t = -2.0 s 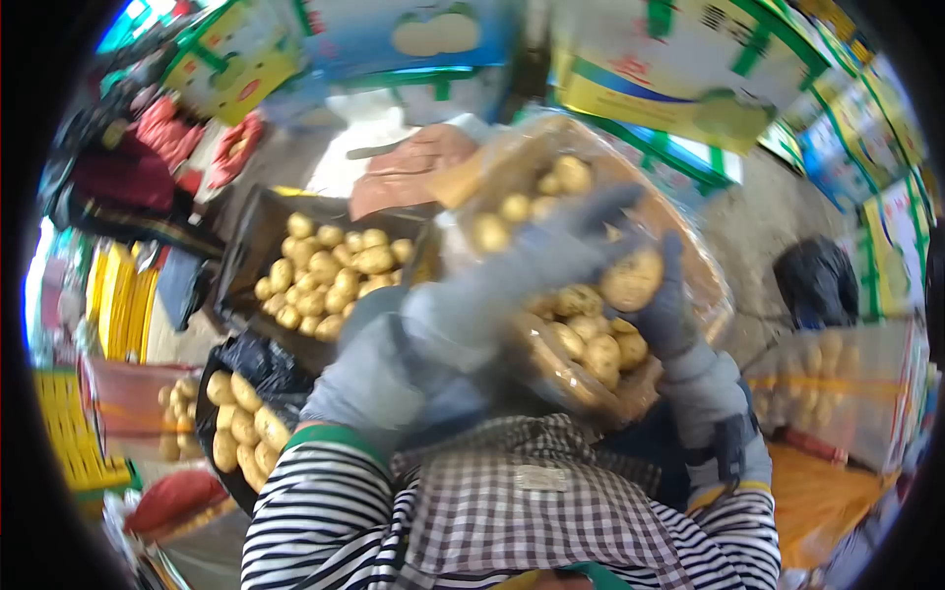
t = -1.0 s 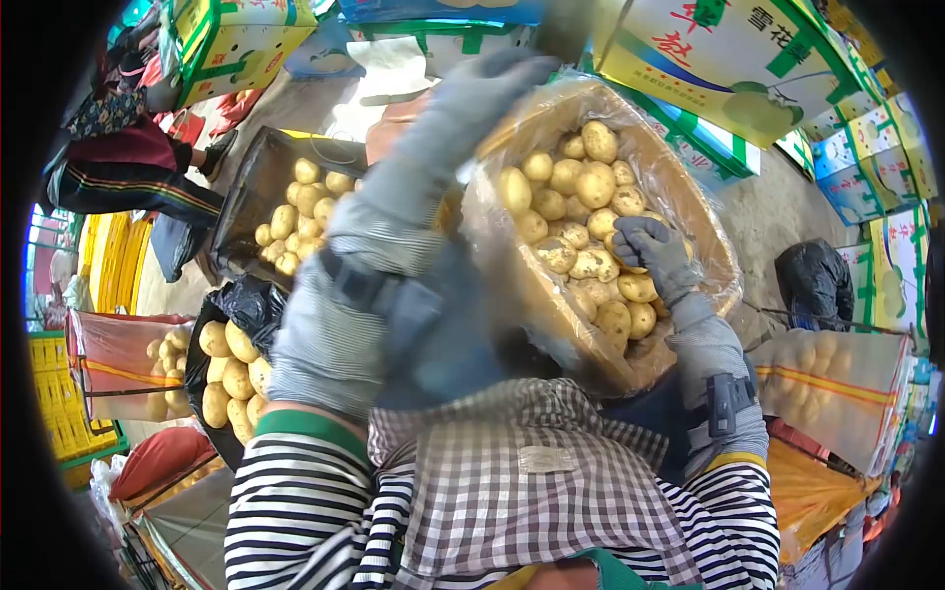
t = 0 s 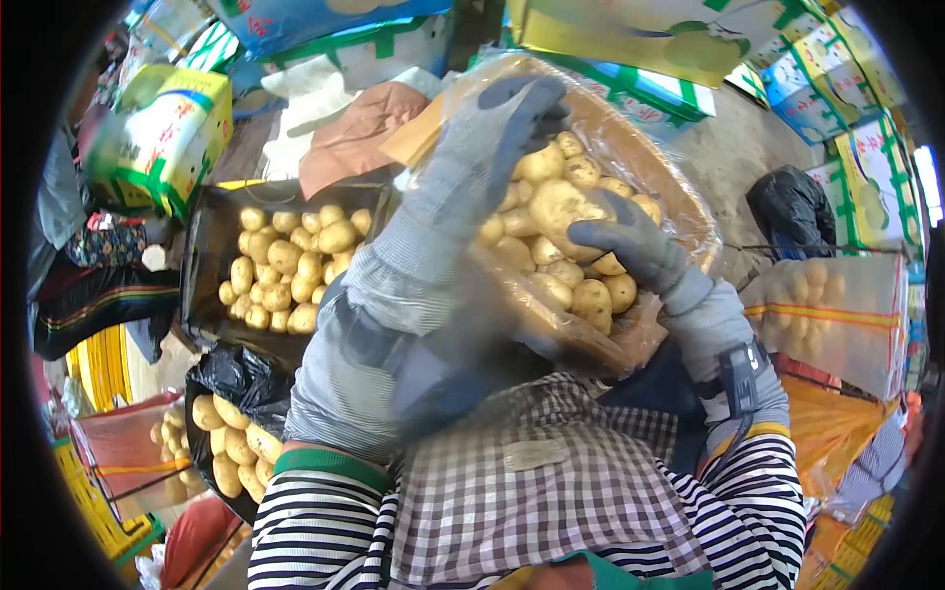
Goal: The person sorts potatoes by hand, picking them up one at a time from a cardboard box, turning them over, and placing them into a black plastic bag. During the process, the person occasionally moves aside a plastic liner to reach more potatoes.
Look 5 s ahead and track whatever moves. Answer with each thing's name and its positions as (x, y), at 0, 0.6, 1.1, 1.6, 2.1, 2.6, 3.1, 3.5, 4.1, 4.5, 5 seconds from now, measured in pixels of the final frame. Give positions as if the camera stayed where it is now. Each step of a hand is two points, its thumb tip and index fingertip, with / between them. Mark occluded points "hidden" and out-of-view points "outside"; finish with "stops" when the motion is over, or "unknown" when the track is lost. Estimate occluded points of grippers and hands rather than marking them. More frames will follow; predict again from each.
large potato with dirt patches: (570, 217) (675, 197) (672, 198) (677, 197) (666, 207) (649, 219) (666, 171) (668, 173) (649, 174) (652, 185) (655, 188)
left hand: (543, 97)/(560, 90) (691, 241)/(682, 158) (677, 222)/(656, 150) (682, 225)/(663, 143) (681, 207)/(654, 169) (632, 168)/(633, 157) (656, 184)/(640, 111) (648, 194)/(645, 106) (646, 161)/(637, 130) (631, 147)/(639, 127) (646, 157)/(647, 134)
right hand: (577, 234)/(567, 199) (692, 189)/(690, 165) (698, 193)/(687, 156) (724, 191)/(701, 160) (714, 197)/(692, 171) (699, 207)/(676, 173) (707, 194)/(668, 152) (684, 227)/(692, 136) (674, 215)/(688, 142) (698, 214)/(692, 156) (692, 223)/(689, 159)

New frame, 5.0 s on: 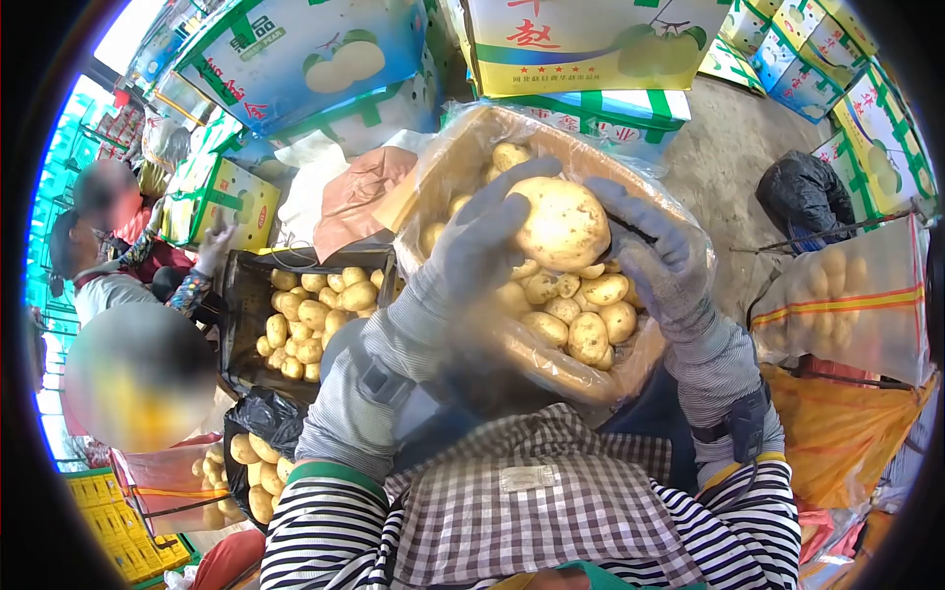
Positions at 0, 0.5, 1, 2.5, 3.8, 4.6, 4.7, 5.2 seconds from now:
large potato with dirt patches: (558, 223) (808, 199) hidden hidden hidden hidden hidden hidden
slender yellow potato: hidden (579, 262) (579, 262) hidden (556, 256) (924, 288) hidden hidden
left hand: (524, 200)/(553, 170) (475, 161)/(493, 151) (338, 142)/(356, 127) (587, 237)/(581, 175) (451, 168)/(468, 156) (458, 144)/(474, 143) (449, 145)/(466, 141) (398, 141)/(414, 140)
right hand: (605, 249)/(598, 183) (822, 233)/(815, 196) (882, 193)/(874, 172) (582, 254)/(562, 196) (562, 270)/(563, 247) unknown

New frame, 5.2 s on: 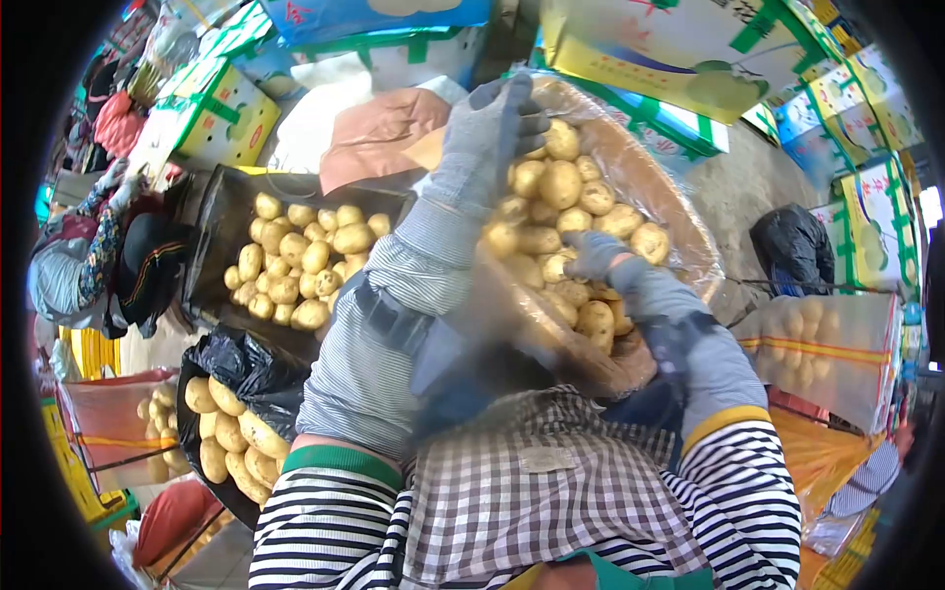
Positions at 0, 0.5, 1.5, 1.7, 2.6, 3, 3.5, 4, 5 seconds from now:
small oval potato: hidden hidden hidden hidden hidden hidden (618, 284) (618, 284) (613, 258)
left hand: (525, 80)/(528, 85) (547, 105)/(557, 105) (566, 97)/(563, 101) (558, 98)/(555, 99) (570, 124)/(582, 118) (650, 212)/(659, 198) (591, 246)/(587, 236) (590, 237)/(587, 214) (600, 213)/(589, 192)
right hand: (575, 262)/(577, 235) (633, 259)/(625, 247) (553, 259)/(556, 229) (539, 257)/(550, 226) (852, 284)/(848, 260) (906, 344)/(910, 337) (634, 413)/(615, 391) (606, 445)/(588, 419) (616, 297)/(608, 262)

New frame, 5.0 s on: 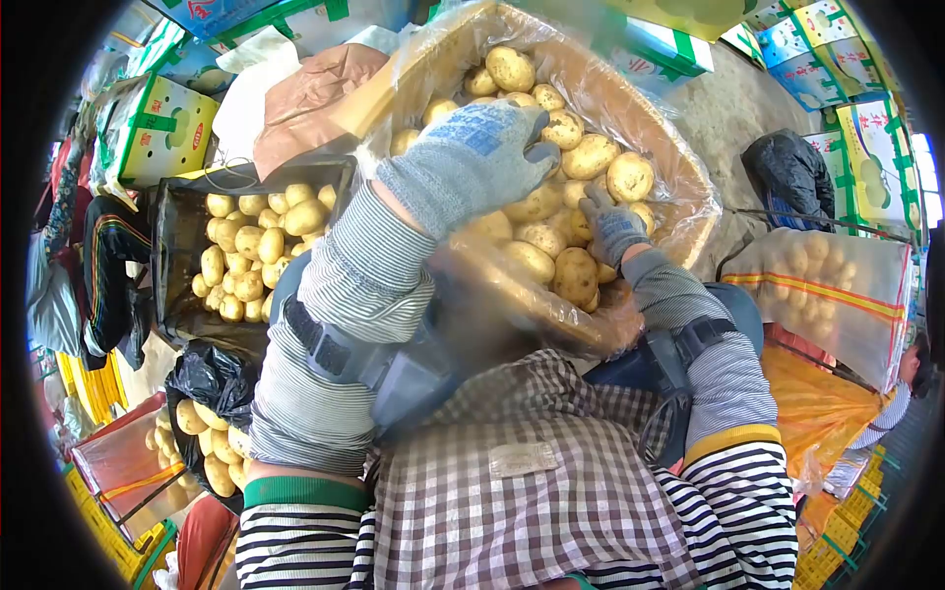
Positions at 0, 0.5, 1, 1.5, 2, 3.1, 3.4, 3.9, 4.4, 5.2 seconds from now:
small oval potato: (588, 198) (838, 230) hidden hidden hidden hidden hidden hidden hidden hidden
large oval potato: (629, 177) (629, 177) (629, 177) (630, 149) (654, 154) (663, 159) (663, 157) (304, 79) hidden hidden
left hand: (551, 156)/(536, 129) (553, 136)/(535, 106) (563, 78)/(542, 54) (541, 83)/(523, 60) (642, 206)/(658, 86) (669, 185)/(654, 96) (666, 171)/(651, 83) (256, 108)/(286, 64) (324, 243)/(325, 180) (742, 244)/(724, 203)
right hand: (596, 242)/(582, 202) (852, 257)/(838, 219) (802, 196)/(789, 171) (644, 125)/(619, 138) (706, 174)/(649, 127) (780, 211)/(700, 102) (695, 229)/(704, 108) (695, 145)/(653, 132) (638, 162)/(608, 137) (642, 170)/(612, 143)

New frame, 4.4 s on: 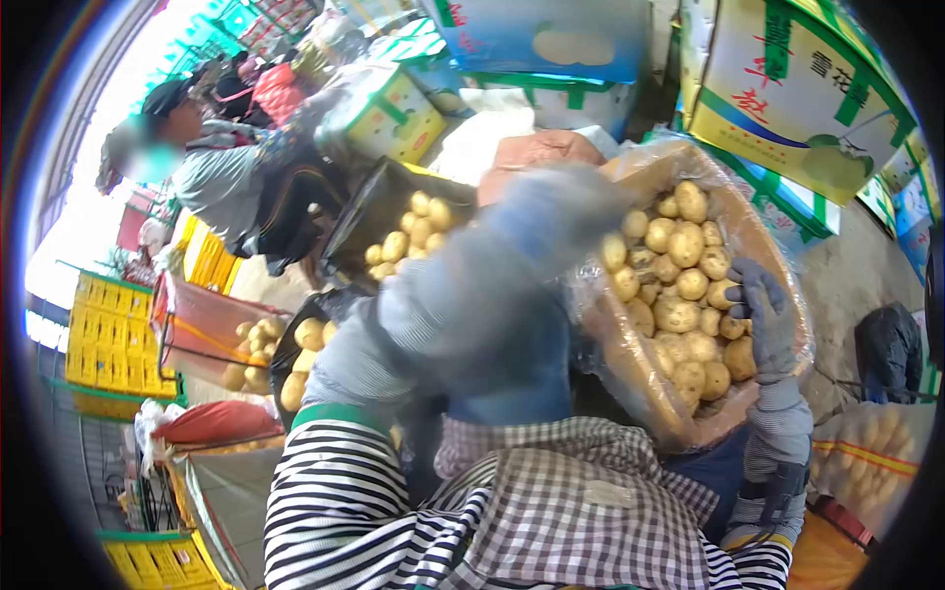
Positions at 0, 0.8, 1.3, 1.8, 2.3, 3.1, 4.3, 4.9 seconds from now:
large smooth potato: hidden hidden hidden (679, 250) (768, 282) (766, 273) (822, 448) hidden
left hand: (594, 246)/(605, 219) (790, 324)/(788, 304) (594, 89)/(610, 97) (649, 149)/(655, 141) (760, 302)/(769, 243) (760, 314)/(770, 242) (774, 319)/(785, 290) (598, 89)/(616, 79)
right hand: (752, 283)/(739, 264) (752, 288)/(740, 268) (627, 254)/(638, 250) (695, 250)/(677, 235) (770, 310)/(775, 260) (763, 316)/(780, 251) (830, 476)/(842, 434) (887, 323)/(873, 314)

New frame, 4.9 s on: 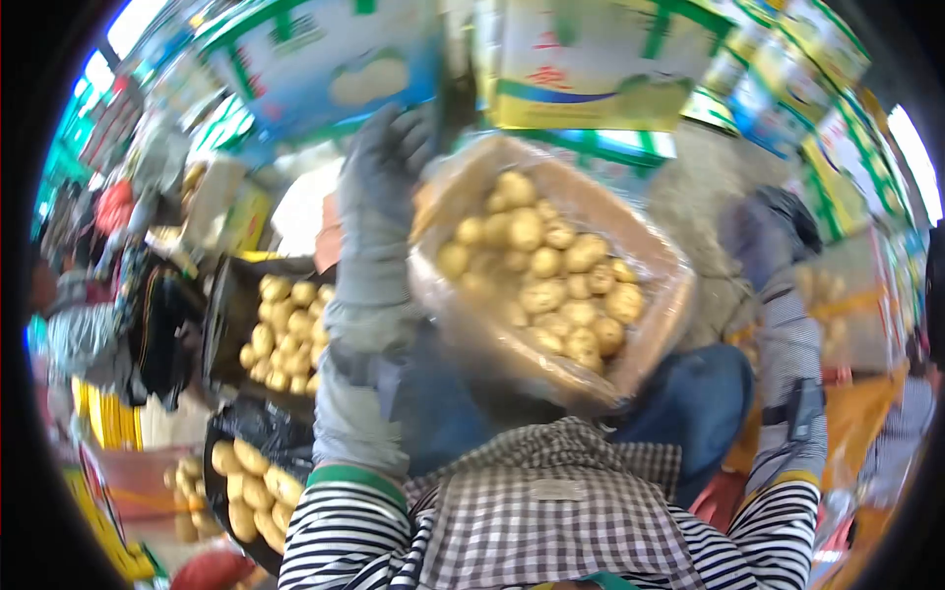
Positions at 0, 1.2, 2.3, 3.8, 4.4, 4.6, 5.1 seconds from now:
left hand: (381, 122)/(399, 105) (575, 221)/(585, 195) (320, 312)/(314, 294) (564, 230)/(557, 204) (574, 241)/(574, 193) (607, 266)/(568, 195) (331, 303)/(329, 289)
right hand: (754, 208)/(736, 207) (628, 264)/(581, 229) (492, 294)/(497, 271) (590, 285)/(605, 206) (602, 269)/(594, 217) (609, 230)/(571, 248) (593, 230)/(558, 264)

